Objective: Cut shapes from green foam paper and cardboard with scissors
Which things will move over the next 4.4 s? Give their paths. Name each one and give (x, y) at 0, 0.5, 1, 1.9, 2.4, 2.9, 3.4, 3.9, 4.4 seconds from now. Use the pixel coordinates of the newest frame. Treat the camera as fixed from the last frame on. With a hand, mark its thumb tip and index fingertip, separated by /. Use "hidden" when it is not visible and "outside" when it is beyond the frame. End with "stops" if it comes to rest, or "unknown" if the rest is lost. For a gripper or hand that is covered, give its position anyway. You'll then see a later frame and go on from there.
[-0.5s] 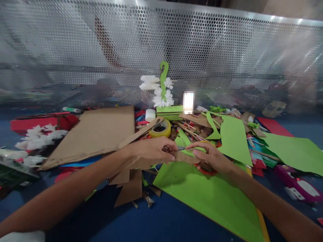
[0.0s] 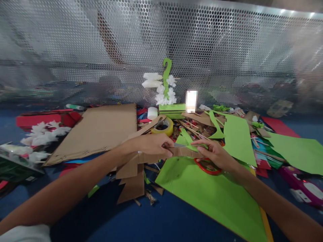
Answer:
hook-shaped brown cardboard cutout: (161, 154) (160, 154) (159, 155) (152, 161) (151, 161) (154, 163) stops
left hand: (173, 156)/(167, 156) (170, 157)/(165, 155) (154, 160)/(158, 156) (141, 164)/(144, 160) (138, 161)/(144, 158) (157, 162)/(178, 167) (167, 163)/(173, 170) stops
right hand: (195, 149)/(190, 146) (195, 149)/(190, 146) (196, 149)/(192, 148) (188, 161)/(187, 161) (186, 162)/(188, 164) (188, 162)/(188, 162) (186, 162)/(187, 160) (198, 150)/(195, 146) (208, 151)/(202, 147)

